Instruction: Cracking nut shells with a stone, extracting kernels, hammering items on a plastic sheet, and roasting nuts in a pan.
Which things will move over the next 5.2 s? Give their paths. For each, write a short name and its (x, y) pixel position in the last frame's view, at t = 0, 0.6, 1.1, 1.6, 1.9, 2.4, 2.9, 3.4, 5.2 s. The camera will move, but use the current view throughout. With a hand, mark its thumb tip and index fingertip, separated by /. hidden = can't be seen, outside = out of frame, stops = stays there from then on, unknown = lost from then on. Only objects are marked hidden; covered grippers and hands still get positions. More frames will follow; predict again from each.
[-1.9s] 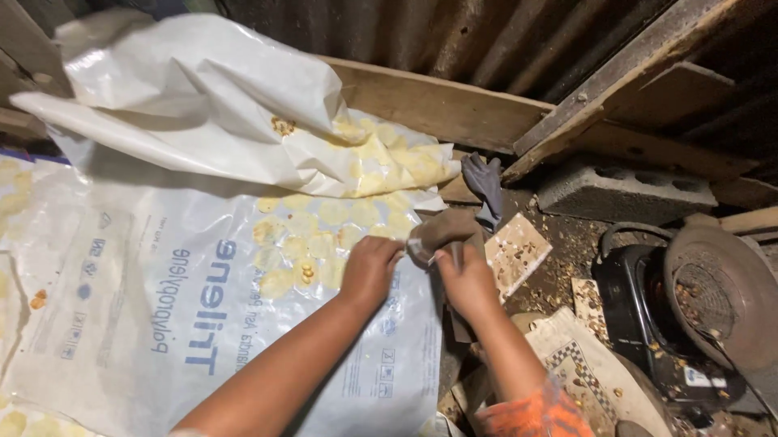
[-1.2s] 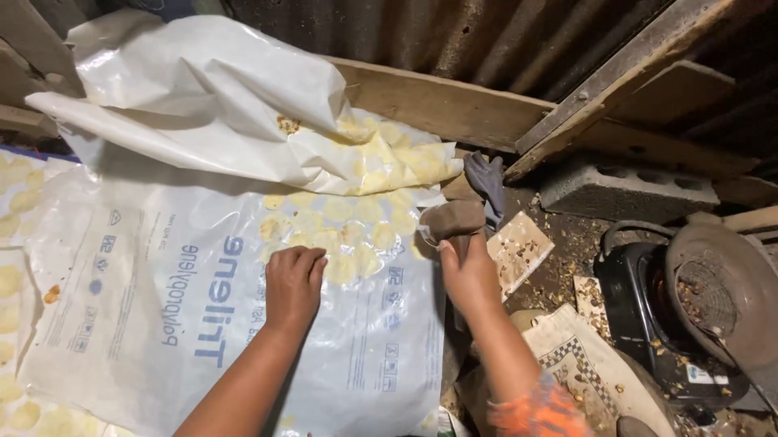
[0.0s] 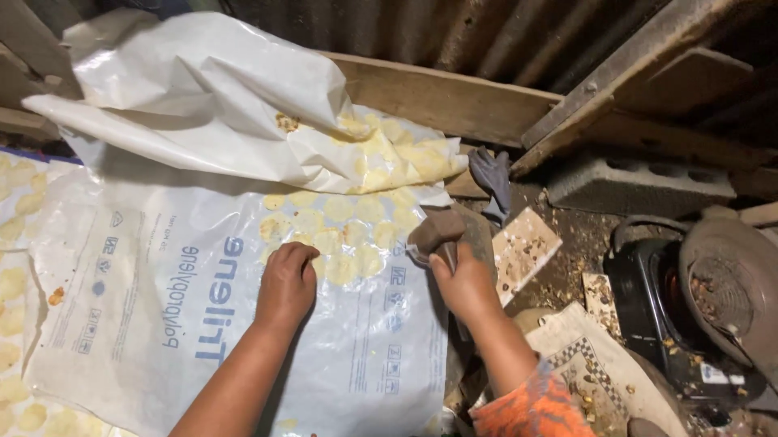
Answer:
hammer with dark red handle: (445, 246) (428, 262) (421, 266) (449, 258) (429, 250) (431, 248) (472, 292) (442, 283) (386, 331)
left hand: (308, 266)/(317, 255) (386, 253)/(385, 234) (308, 274)/(307, 259) (393, 253)/(398, 232) (312, 306)/(305, 283) (303, 304)/(300, 297) (411, 278)/(419, 258) (355, 251)/(355, 225) unknown
right hand: (432, 259)/(455, 257) (409, 276)/(432, 281) (413, 279)/(438, 272) (420, 267)/(441, 286) (419, 266)/(436, 267) (420, 260)/(441, 258) (459, 304)/(475, 311) (428, 294)/(456, 287) outside

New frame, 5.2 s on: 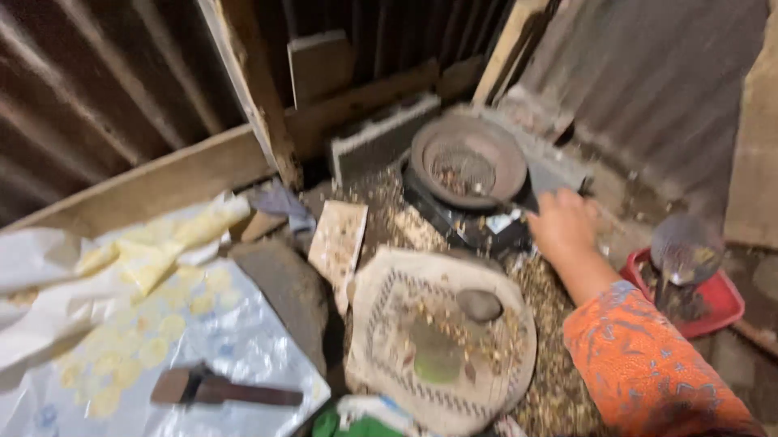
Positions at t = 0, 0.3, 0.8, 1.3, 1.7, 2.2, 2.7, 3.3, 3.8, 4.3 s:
cream cloth with checkered border and apple print: (440, 340) (440, 340) (445, 342) (535, 331) (497, 328) (463, 325) stops
round grey stone: (479, 305) (492, 310) (516, 320) (591, 298) (541, 326) (479, 363) stops
wire mesh strainer with metal handle: (486, 194) (486, 194) (486, 194) (486, 194) (486, 194) (489, 196) (493, 187) (505, 198) (508, 298) (574, 307)
small batch of dark roasted nuts: (451, 180) (451, 180) (451, 180) (451, 180) (451, 180) (451, 180) (474, 167) (488, 177) (448, 321) (448, 321)
right hand: (526, 225)/(543, 213) (461, 321)/(456, 287) (515, 339)/(515, 300) (581, 313)/(598, 277) (534, 341)/(538, 303) (557, 225)/(568, 212) (552, 239)/(542, 229) (587, 271)/(576, 252) (606, 395)/(592, 364) (661, 379)/(633, 375)

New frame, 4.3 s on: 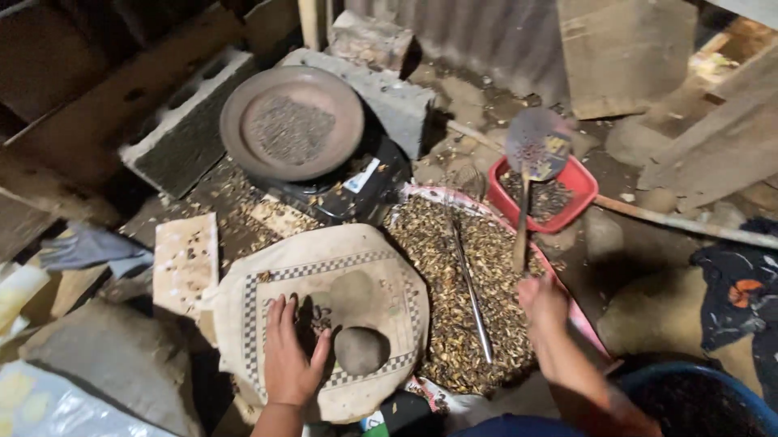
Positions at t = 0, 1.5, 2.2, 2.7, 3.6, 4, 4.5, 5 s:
round grey stone: (359, 351) (359, 351) (359, 351) (359, 351) (359, 351) (359, 351) (359, 351) (378, 311)
perforated skimmer with wooden handle: (530, 170) (533, 206) (548, 203) (476, 153) (308, 137) (301, 114) (328, 123) (324, 126)
scoopful of brown unshelled nuts: hidden (513, 178) (534, 178) (443, 124) (265, 126) (271, 145) stops
left hand: (327, 334)/(289, 303) (325, 338)/(290, 307) (324, 336)/(290, 305) (314, 337)/(292, 308) (311, 335)/(289, 307) (306, 335)/(288, 306) (273, 333)/(266, 310) (332, 318)/(320, 307)
right hand: (545, 278)/(524, 283) (550, 255)/(544, 253) (563, 266)/(556, 265) (516, 228)/(505, 216) (353, 182)/(347, 174) (359, 182)/(351, 162) (358, 206)/(362, 189) (363, 312)/(363, 295)

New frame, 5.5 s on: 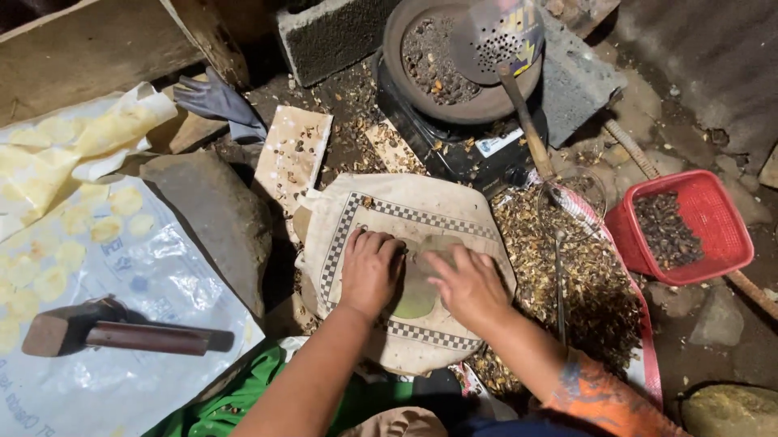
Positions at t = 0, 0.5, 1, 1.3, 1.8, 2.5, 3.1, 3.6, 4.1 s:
round grey stone: (440, 257) (461, 249) (439, 250) (444, 241) (443, 253) (431, 233) (431, 232) (417, 228) (417, 223)
small batch of dark roasted nuts: (409, 262) (413, 260) (397, 260) (388, 260) (388, 255) (388, 245) (370, 257) stops
left hand: (404, 259)/(401, 244) (412, 261)/(407, 251) (393, 232)/(393, 210) (386, 208)/(393, 199) (405, 251)/(402, 226) (392, 255)/(390, 242) (401, 250)/(396, 242) (388, 248)/(383, 236) (397, 249)/(392, 240)
right hand: (435, 276)/(430, 252) (453, 262)/(456, 233) (427, 269)/(423, 243) (442, 254)/(446, 229) (441, 264)/(446, 236) (427, 245)/(434, 218) (428, 250)/(426, 223) (419, 242)/(414, 215) (418, 241)/(418, 206)

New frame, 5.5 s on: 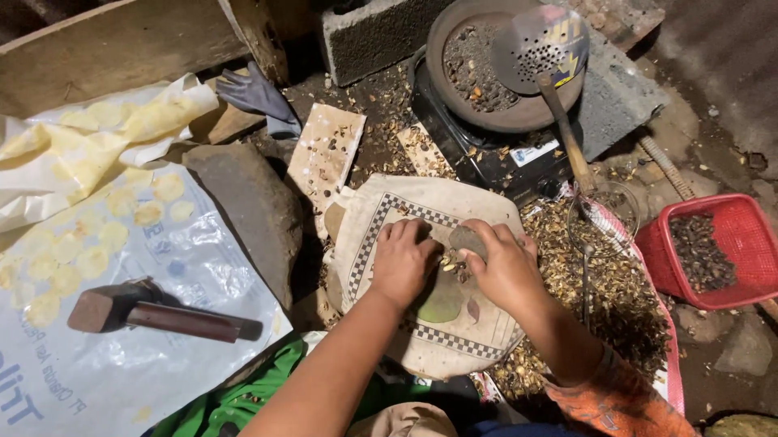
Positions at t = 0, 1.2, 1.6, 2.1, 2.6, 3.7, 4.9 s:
round grey stone: (468, 243) (470, 239) (432, 238) (430, 228) (434, 235) (419, 224) (474, 231)
left hand: (438, 256)/(436, 246) (417, 243)/(413, 234) (408, 246)/(404, 237) (408, 240)/(405, 231) (426, 294)/(390, 244) (426, 306)/(386, 249) (439, 237)/(428, 231)
right hand: (465, 256)/(467, 223) (465, 250)/(469, 221) (430, 248)/(422, 225) (431, 239)/(428, 215) (434, 241)/(431, 218) (418, 237)/(416, 210) (470, 248)/(473, 219)

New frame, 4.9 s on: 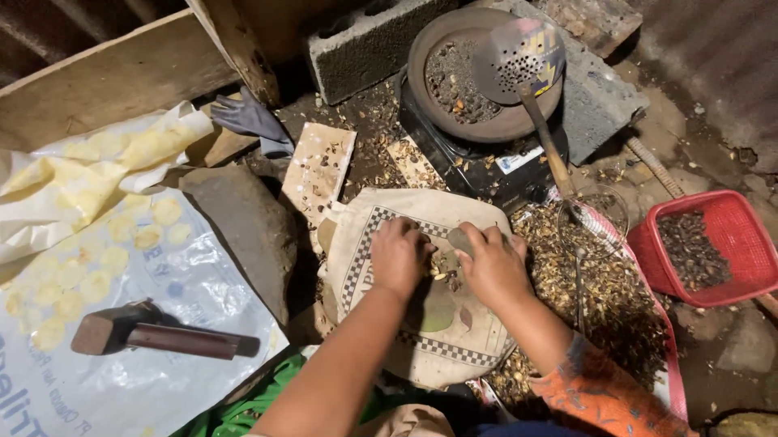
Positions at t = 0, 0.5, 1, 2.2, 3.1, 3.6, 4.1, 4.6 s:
round grey stone: (463, 240) (430, 247) (437, 237) (456, 241) (458, 252) (432, 229) (430, 247) (480, 238)
left hand: (429, 248)/(419, 243) (416, 311)/(421, 291) (421, 298)/(426, 288) (447, 345)/(452, 330) (413, 249)/(416, 217) (495, 409)/(515, 411) outside outside
right hand: (460, 258)/(462, 229) (440, 259)/(423, 232) (436, 252)/(433, 227) (457, 251)/(452, 227) (456, 262)/(453, 233) (431, 239)/(423, 212) (434, 264)/(424, 233) (419, 260)/(408, 258)

